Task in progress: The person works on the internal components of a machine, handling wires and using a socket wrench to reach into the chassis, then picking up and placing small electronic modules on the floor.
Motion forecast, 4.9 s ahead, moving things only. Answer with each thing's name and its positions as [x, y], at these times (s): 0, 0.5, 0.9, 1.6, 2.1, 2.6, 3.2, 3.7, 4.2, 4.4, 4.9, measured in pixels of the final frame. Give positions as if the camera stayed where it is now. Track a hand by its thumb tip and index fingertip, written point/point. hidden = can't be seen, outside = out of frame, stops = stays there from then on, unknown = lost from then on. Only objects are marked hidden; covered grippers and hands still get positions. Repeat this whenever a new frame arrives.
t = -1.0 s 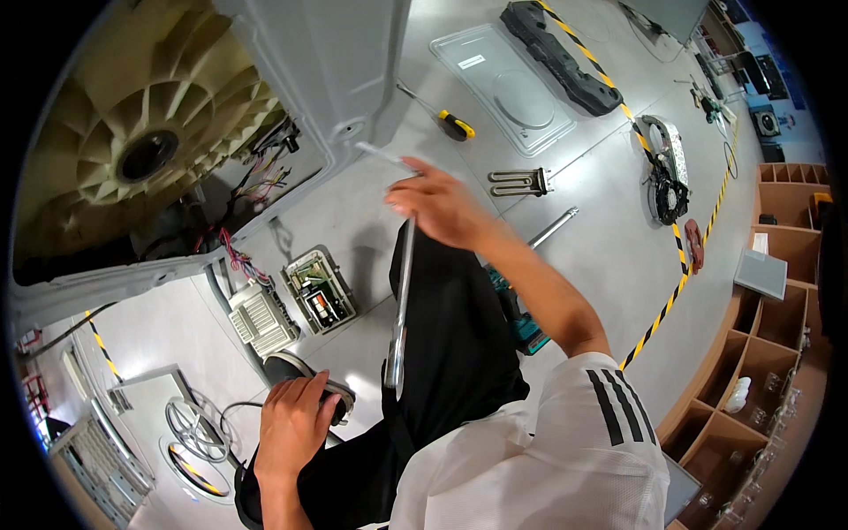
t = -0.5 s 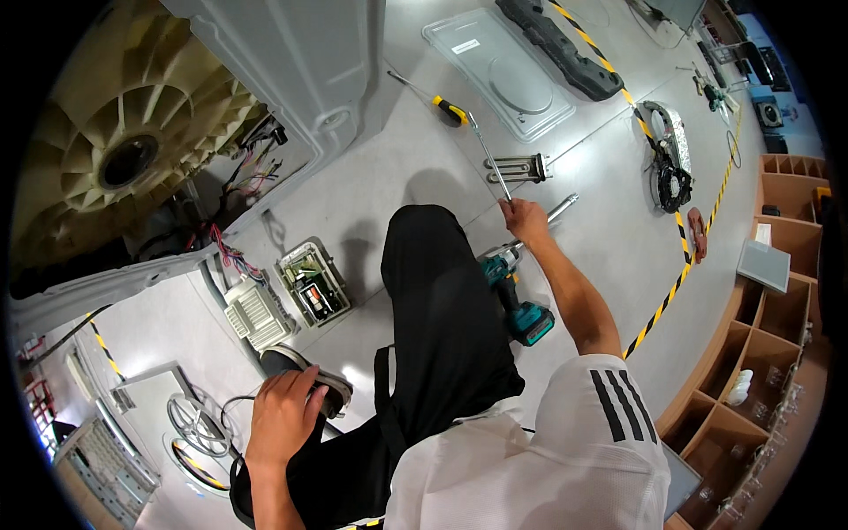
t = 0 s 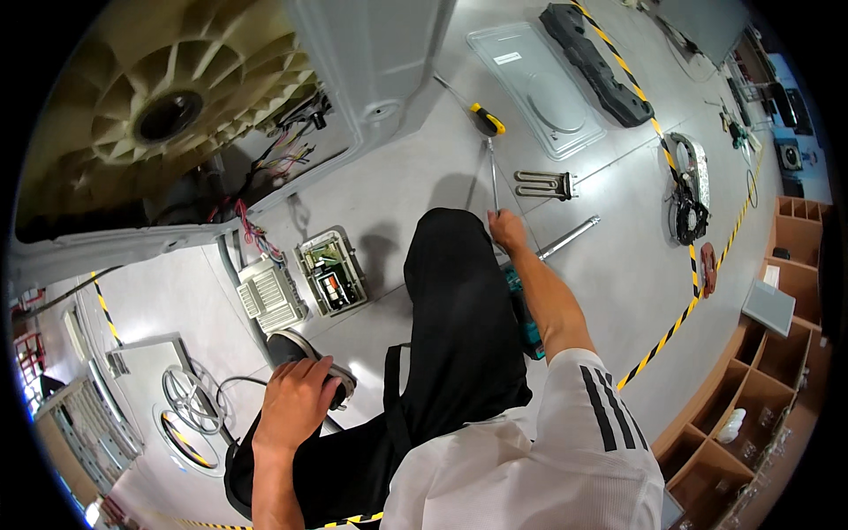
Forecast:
left hand: [335, 382]/[329, 363] [342, 377]/[334, 359] [349, 381]/[340, 359] [321, 364]/[318, 357] [296, 388]/[297, 372] [306, 376]/[308, 355] [304, 377]/[308, 356] [308, 384]/[313, 362] [310, 380]/[310, 363] [311, 379]/[315, 359] [308, 391]/[309, 373]
right hand: [490, 213]/[498, 219] [497, 213]/[492, 218] [450, 169]/[450, 168] [311, 120]/[338, 116] [305, 96]/[343, 97] [308, 99]/[363, 91] [312, 96]/[356, 83] [318, 96]/[353, 81] [318, 93]/[349, 86] [325, 89]/[349, 83] [313, 93]/[338, 84]

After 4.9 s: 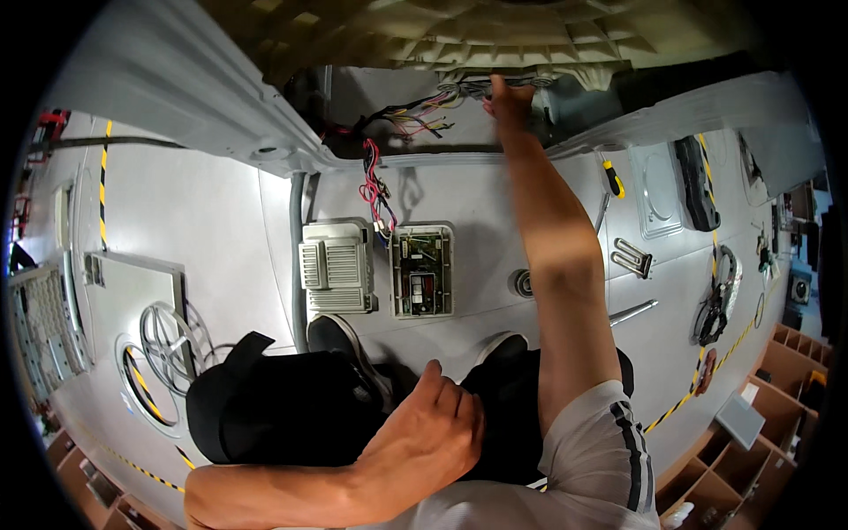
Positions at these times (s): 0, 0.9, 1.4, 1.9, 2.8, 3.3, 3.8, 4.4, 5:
left hand: [445, 438]/[449, 413] [302, 331]/[304, 322] [299, 344]/[293, 333] [314, 356]/[309, 339] [323, 333]/[323, 306] [355, 262]/[359, 230] [429, 267]/[433, 241] [421, 299]/[452, 277] [421, 288]/[430, 283]
right hand: [478, 66]/[500, 72] [506, 67]/[515, 77] [517, 66]/[522, 78] [509, 79]/[516, 88] [422, 330]/[397, 294] [452, 380]/[451, 352] [469, 376]/[473, 353] [441, 365]/[434, 340] [398, 341]/[391, 319]

